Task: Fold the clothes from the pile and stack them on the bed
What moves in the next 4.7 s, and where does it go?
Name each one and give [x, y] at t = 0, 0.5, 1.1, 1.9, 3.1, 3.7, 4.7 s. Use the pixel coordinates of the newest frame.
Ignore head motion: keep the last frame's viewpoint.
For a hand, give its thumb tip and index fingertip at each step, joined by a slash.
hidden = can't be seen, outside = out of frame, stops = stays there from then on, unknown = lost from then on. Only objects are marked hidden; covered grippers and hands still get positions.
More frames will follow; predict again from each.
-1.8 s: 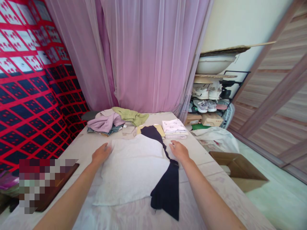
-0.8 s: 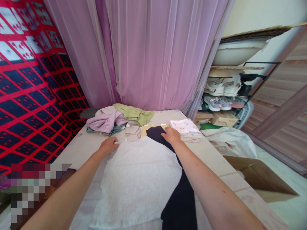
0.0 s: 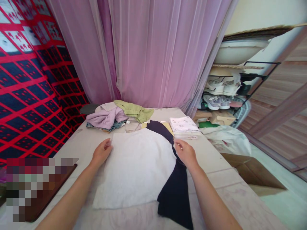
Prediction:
white T-shirt with navy sleeves: [143, 167] [143, 167] [145, 168] [145, 168] [143, 153] stops
left hand: [111, 146]/[110, 139] [104, 174]/[105, 166] [102, 195]/[103, 180] [99, 207]/[105, 198] [107, 176]/[105, 166] [107, 177]/[108, 168] [110, 175]/[112, 164]
right hand: [176, 144]/[172, 141] [184, 174]/[181, 169] [183, 188]/[177, 176] [190, 199]/[180, 192] [182, 166]/[179, 158] [172, 159]/[172, 157] [176, 154]/[174, 148]

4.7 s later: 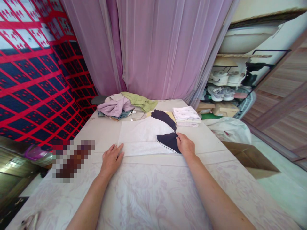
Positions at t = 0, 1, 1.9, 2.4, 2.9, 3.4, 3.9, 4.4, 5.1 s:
left hand: [122, 152]/[123, 144] [131, 160]/[132, 149] [130, 158]/[131, 149] [121, 151]/[119, 145] [118, 152]/[120, 147] [119, 152]/[121, 149] [130, 157]/[132, 148] [142, 159]/[143, 153] [140, 158]/[141, 159]
right hand: [178, 137]/[176, 133] [163, 152]/[162, 142] [184, 144]/[182, 145] [175, 139]/[174, 139] [177, 137]/[175, 134] [182, 142]/[181, 137] [171, 151]/[169, 142] [169, 154]/[166, 152] [171, 155]/[169, 156]

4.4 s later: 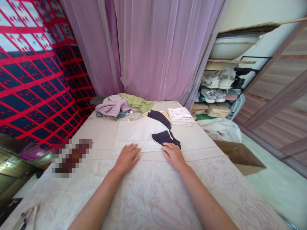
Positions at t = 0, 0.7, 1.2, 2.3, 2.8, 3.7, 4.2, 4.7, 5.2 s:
left hand: [138, 155]/[139, 150] [136, 155]/[137, 156] [132, 157]/[133, 155] [129, 156]/[130, 151] [119, 150]/[120, 147] [115, 146]/[115, 146] [115, 149]/[113, 144] [120, 151]/[119, 143] [140, 163]/[140, 151]
right hand: [164, 151]/[161, 149] [165, 152]/[163, 152] [163, 152]/[160, 150] [175, 143]/[173, 140] [166, 145]/[164, 140] [175, 146]/[176, 146] [176, 145]/[176, 144] [173, 144]/[172, 141] [157, 155]/[154, 146]

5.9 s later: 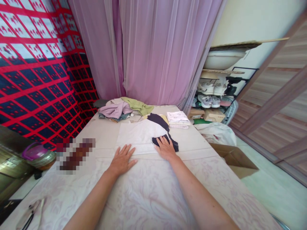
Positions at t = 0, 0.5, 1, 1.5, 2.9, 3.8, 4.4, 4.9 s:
left hand: [137, 161]/[135, 149] [129, 160]/[126, 148] [129, 160]/[129, 150] unknown
right hand: [156, 145]/[157, 139] [163, 150]/[165, 143] [167, 156]/[169, 149] [168, 157]/[169, 149] [171, 156]/[170, 150] [173, 148]/[171, 147] [176, 149]/[172, 147] [178, 150]/[172, 146]

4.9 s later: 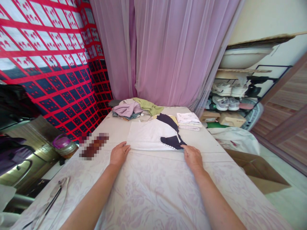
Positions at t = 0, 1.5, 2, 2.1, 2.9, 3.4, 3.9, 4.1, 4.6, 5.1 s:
white T-shirt with navy sleeves: [154, 134] [154, 139] [153, 137] [153, 137] [152, 145] [151, 138] [151, 128] [153, 123] [159, 122] [163, 125]
left hand: [129, 148]/[130, 146] [127, 153]/[126, 153] [142, 156]/[144, 150] [148, 157]/[151, 151] [166, 141]/[168, 128] [169, 124]/[167, 122] [162, 97]/[158, 96] [149, 87]/[144, 86] [127, 98]/[126, 97] [117, 83]/[116, 82]
right hand: [186, 150]/[180, 146] [184, 158]/[181, 156] [184, 147]/[182, 146] [185, 149]/[183, 149] [168, 139]/[170, 127] [161, 135]/[164, 130] [150, 144]/[148, 146] [165, 138]/[163, 139] [203, 109]/[202, 109] [215, 90]/[218, 91]

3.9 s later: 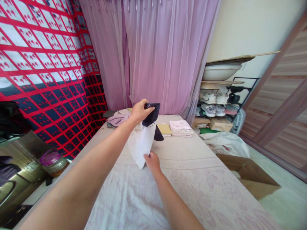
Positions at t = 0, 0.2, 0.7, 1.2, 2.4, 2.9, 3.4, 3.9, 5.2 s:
white T-shirt with navy sleeves: [145, 137] [146, 133] [151, 131] [154, 134] [148, 162] [149, 163] [150, 166] [151, 164] [149, 163]
left hand: [153, 108]/[149, 108] [141, 99]/[136, 99] [120, 111]/[119, 109] [110, 98]/[110, 97] [140, 143]/[140, 139] [141, 145]/[141, 139] unknown
right hand: [144, 154]/[143, 155] [158, 146]/[157, 148] [189, 118]/[188, 118] [196, 102]/[198, 102] [157, 144]/[156, 140] [166, 143]/[166, 139] [174, 137]/[173, 140] [172, 136]/[172, 139] [153, 145]/[152, 140]

